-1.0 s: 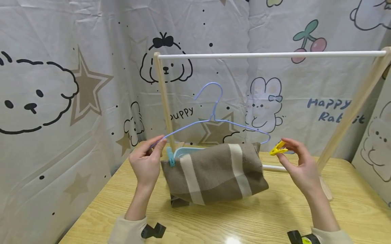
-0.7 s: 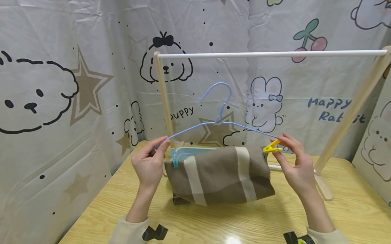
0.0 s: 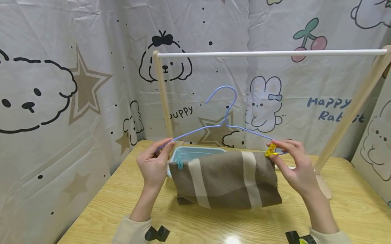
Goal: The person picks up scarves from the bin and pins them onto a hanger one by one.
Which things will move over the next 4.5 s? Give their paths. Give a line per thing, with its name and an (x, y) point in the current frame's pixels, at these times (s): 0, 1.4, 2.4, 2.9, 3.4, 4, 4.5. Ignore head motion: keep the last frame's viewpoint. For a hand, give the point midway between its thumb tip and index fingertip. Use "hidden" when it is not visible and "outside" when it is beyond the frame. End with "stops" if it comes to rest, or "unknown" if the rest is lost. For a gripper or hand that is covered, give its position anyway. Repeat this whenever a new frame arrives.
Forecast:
blue wire hanger: (224, 126) (229, 130) (244, 127) (248, 124) (257, 122) (258, 121) (272, 115)
brown striped scarf: (225, 179) (234, 186) (250, 190) (253, 189) (258, 187) (259, 186) (268, 184)
yellow clothespin: (271, 150) (282, 162) (300, 165) (303, 164) (311, 164) (313, 164) (325, 164)
teal clothespin: (180, 162) (184, 164) (197, 157) (200, 154) (205, 150) (207, 149) (214, 142)
left hand: (174, 141) (176, 142) (171, 136) (166, 135) (171, 138) (172, 139) (173, 141)
right hand: (269, 149) (281, 147) (296, 145) (300, 144) (309, 143) (311, 142) (326, 140)

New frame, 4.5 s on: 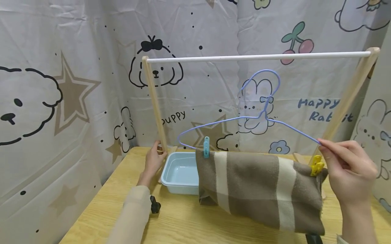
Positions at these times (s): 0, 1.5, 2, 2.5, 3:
blue wire hanger: (263, 118) (302, 75) (296, 88) stops
brown striped scarf: (261, 188) (295, 147) (295, 151) (292, 152) (286, 150)
yellow clothespin: (316, 165) (348, 132) (340, 138) (338, 141) (333, 141)
teal clothespin: (206, 147) (253, 100) (260, 108) (257, 109) (253, 108)
right hand: (317, 142) (352, 108) (340, 116) (339, 122) (344, 125)

